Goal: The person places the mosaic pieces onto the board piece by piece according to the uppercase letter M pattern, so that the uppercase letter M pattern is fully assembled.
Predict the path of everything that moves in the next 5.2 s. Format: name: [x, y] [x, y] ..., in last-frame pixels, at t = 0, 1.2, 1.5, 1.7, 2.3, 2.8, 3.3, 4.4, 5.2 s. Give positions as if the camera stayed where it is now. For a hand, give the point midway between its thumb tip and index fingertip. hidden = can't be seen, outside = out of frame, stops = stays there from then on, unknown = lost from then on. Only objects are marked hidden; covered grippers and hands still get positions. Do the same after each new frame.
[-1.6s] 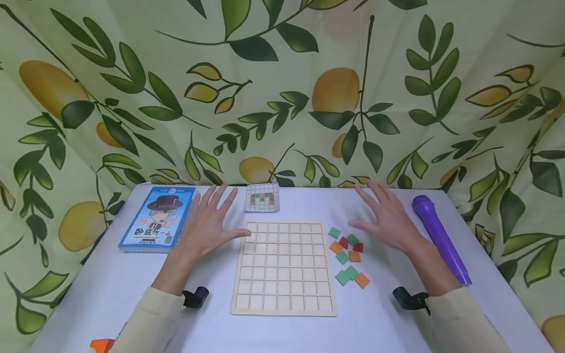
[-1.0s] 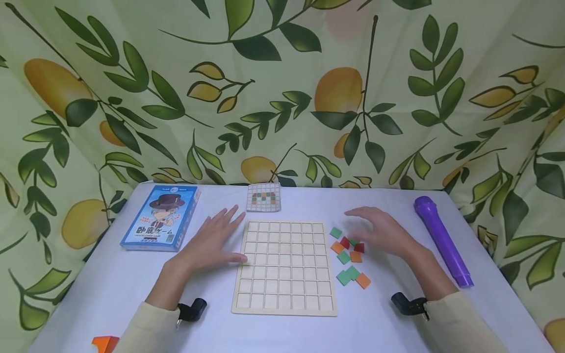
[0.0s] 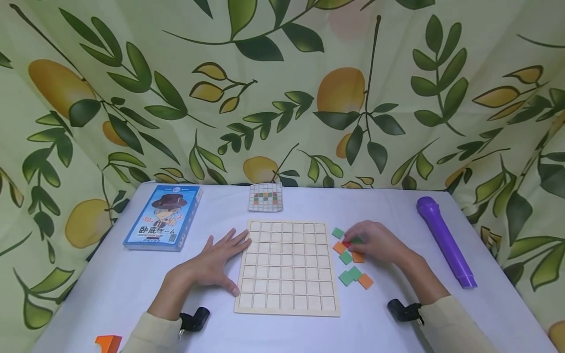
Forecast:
red quarter-circle mosaic tile: [347, 243] [348, 234] [341, 232] [336, 230] [316, 230] [295, 233] [282, 238] [266, 245] [265, 246]
right hand: [350, 248] [349, 237] [343, 235] [338, 233] [313, 236] [295, 238] [281, 244] [269, 249] [267, 250]

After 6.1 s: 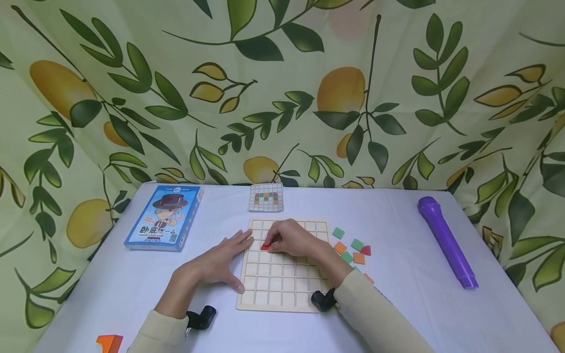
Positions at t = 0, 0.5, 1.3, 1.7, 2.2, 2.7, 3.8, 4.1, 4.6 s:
green square mosaic tile: [338, 233] [338, 233] [338, 233] [338, 233] [338, 233] [338, 234] [338, 234] [338, 227] [318, 230]
right hand: [268, 251] [269, 251] [311, 228] [337, 225] [343, 234] [341, 237] [341, 235] [340, 229] [321, 233]

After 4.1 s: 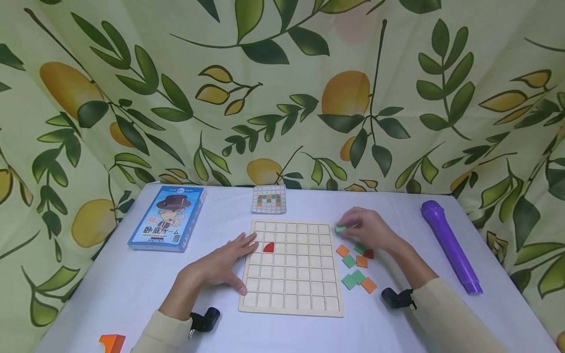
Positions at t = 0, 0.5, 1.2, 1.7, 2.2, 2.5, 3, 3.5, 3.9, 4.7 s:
green square mosaic tile: [341, 229] [321, 233] [289, 242] [281, 248] stops
right hand: [343, 231] [324, 236] [289, 246] [281, 252] [280, 253] [280, 253] [280, 254] [281, 253] [293, 244] [341, 243]

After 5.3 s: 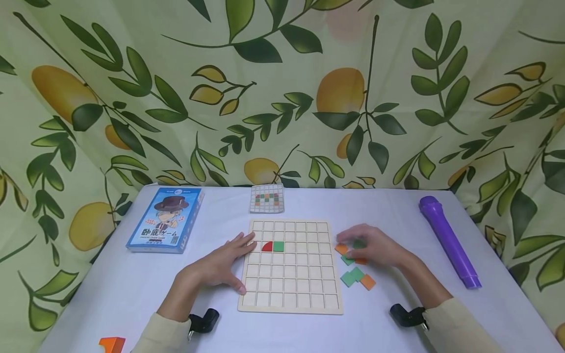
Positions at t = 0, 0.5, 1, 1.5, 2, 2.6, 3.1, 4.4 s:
orange square mosaic tile: [342, 249] [342, 250] [344, 250] [344, 245] [339, 242] [320, 243] [303, 246] [290, 247]
right hand: [346, 250] [345, 254] [345, 255] [346, 250] [340, 247] [321, 245] [303, 249] [290, 252]

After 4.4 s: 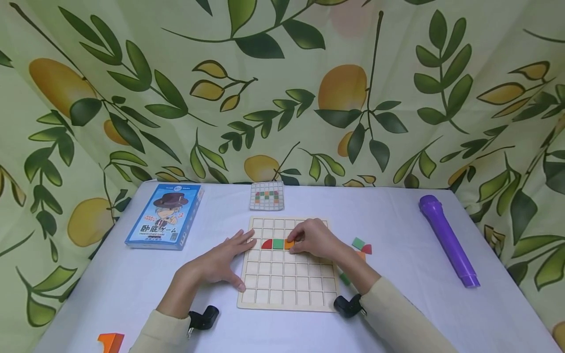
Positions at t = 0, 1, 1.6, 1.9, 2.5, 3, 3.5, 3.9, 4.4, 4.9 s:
right hand: [290, 250] [290, 250] [290, 248] [300, 241] [336, 237] [351, 243] [359, 246] stops

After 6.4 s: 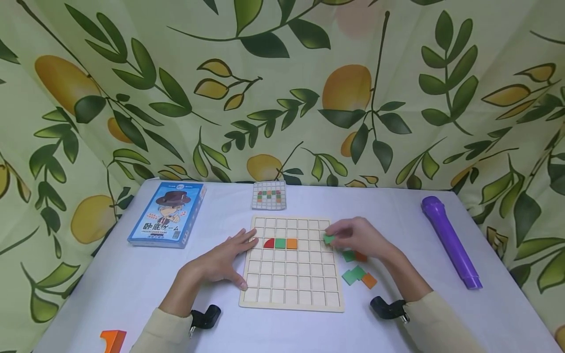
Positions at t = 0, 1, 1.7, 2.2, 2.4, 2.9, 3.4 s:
green square mosaic tile: [329, 239] [304, 244] stops
right hand: [331, 242] [305, 248] [304, 249] [304, 250] [304, 249] [306, 249] [333, 240]

